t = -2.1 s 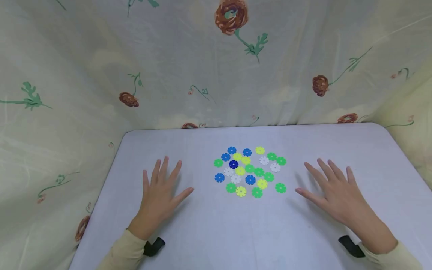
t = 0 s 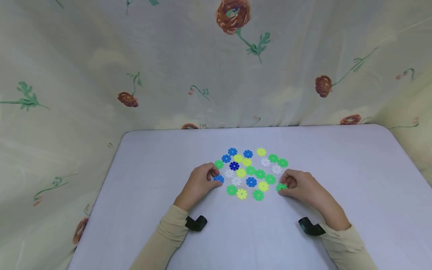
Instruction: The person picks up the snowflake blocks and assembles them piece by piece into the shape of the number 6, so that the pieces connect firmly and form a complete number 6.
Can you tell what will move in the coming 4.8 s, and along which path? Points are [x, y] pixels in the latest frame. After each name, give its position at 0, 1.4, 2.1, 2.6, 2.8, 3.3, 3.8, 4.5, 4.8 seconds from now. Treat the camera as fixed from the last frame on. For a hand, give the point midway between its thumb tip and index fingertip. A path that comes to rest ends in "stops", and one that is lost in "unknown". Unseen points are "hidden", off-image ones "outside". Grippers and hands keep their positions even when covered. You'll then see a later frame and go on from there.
blue snowflake block: [219, 179] [235, 184] [240, 184] [240, 184] [240, 185] [241, 184] [241, 183] [240, 180] [239, 180]
green snowflake block: [281, 187] [256, 184] [251, 186] [249, 187] [250, 187] [249, 187] [249, 183] [248, 180] [248, 180]
left hand: [224, 177] [236, 180] [241, 180] stops
right hand: [281, 186] [261, 182] [257, 186] [254, 187] [255, 188] [254, 188] [255, 185] [261, 182] [264, 184]

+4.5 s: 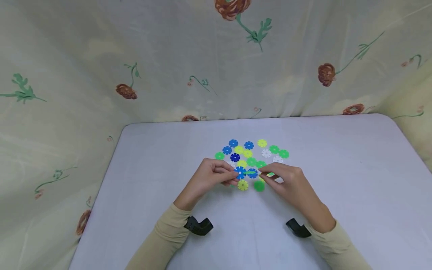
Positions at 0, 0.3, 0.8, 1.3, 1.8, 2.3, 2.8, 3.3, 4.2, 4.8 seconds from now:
right hand: [262, 174] [265, 176] [266, 176] [268, 176] [269, 167] [265, 168] [265, 169] [264, 170] [262, 173] [261, 171]

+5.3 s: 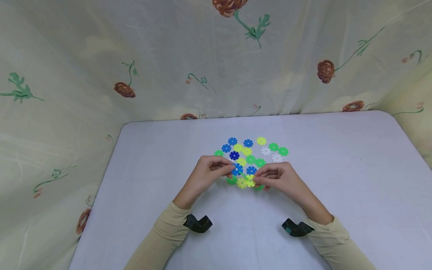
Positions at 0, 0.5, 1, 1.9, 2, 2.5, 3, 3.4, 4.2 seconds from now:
blue snowflake block: [237, 170] [238, 169] [242, 161] [235, 157] [234, 156] stops
green snowflake block: [244, 176] [243, 176] [246, 171] [240, 166] [239, 166] [237, 163] stops
yellow snowflake block: [250, 181] [248, 183] [248, 178] [242, 174] [242, 173] [240, 171] stops
green snowflake block: [259, 187] [259, 187] [259, 187] [259, 187] [259, 187] [259, 187] [259, 184] [255, 181] [251, 173]

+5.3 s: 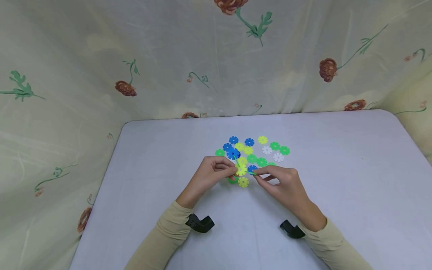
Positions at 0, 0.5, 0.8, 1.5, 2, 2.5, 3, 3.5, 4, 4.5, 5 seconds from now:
blue snowflake block: [233, 154] [234, 156] [234, 156] [234, 154] [234, 154] [236, 151] [238, 150] [236, 148] [235, 148] [229, 146] [226, 141]
green snowflake block: [238, 163] [239, 165] [239, 165] [238, 163] [238, 163] [238, 160] [240, 159] [237, 157] [236, 156] [233, 153] [229, 149]
yellow snowflake block: [241, 170] [243, 172] [243, 172] [242, 172] [242, 171] [240, 167] [240, 167] [238, 166] [238, 165] [235, 162] [232, 157]
green snowflake block: [251, 173] [251, 175] [250, 175] [250, 176] [250, 175] [249, 174] [246, 175] [245, 173] [244, 172] [241, 168] [240, 164]
left hand: [241, 167] [242, 170] [242, 170] [241, 168] [242, 168] [243, 170] [242, 169] [240, 167] [239, 167] [238, 164] [235, 160]

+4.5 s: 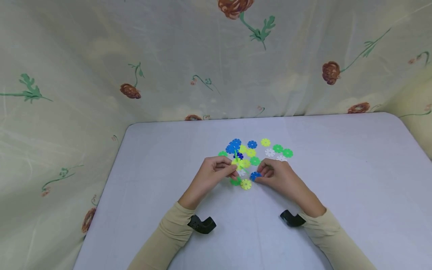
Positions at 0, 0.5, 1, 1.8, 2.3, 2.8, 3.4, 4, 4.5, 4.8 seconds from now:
blue snowflake block: [232, 148] [229, 143] [229, 143] [229, 143] [229, 144] [229, 144] [229, 146] [234, 145] [237, 143] [238, 141]
blue snowflake block: [255, 176] [252, 171] [251, 172] [251, 172] [251, 173] [251, 173] [251, 172] [249, 174] stops

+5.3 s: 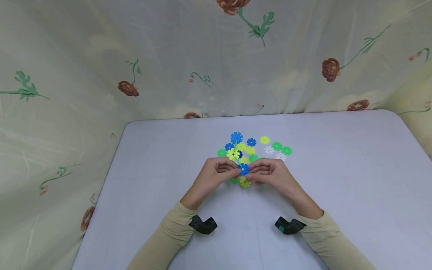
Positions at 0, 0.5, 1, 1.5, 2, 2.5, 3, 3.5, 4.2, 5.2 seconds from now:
blue snowflake block: [236, 138] [233, 136] [233, 136] [230, 135] stops
green snowflake block: [235, 146] [232, 144] [232, 144] [229, 143] stops
yellow snowflake block: [234, 154] [231, 153] [230, 152] [228, 151] stops
green snowflake block: [239, 162] [236, 160] [235, 160] [233, 158] stops
blue snowflake block: [244, 170] [241, 167] [241, 167] [239, 165] stops
yellow snowflake block: [245, 182] [245, 182] [246, 181] [248, 176] [249, 167] [247, 168] stops
right hand: [250, 170] [248, 178] [248, 179] [253, 173] [255, 165] [252, 169] [251, 171] [250, 170] [267, 160] [272, 166]

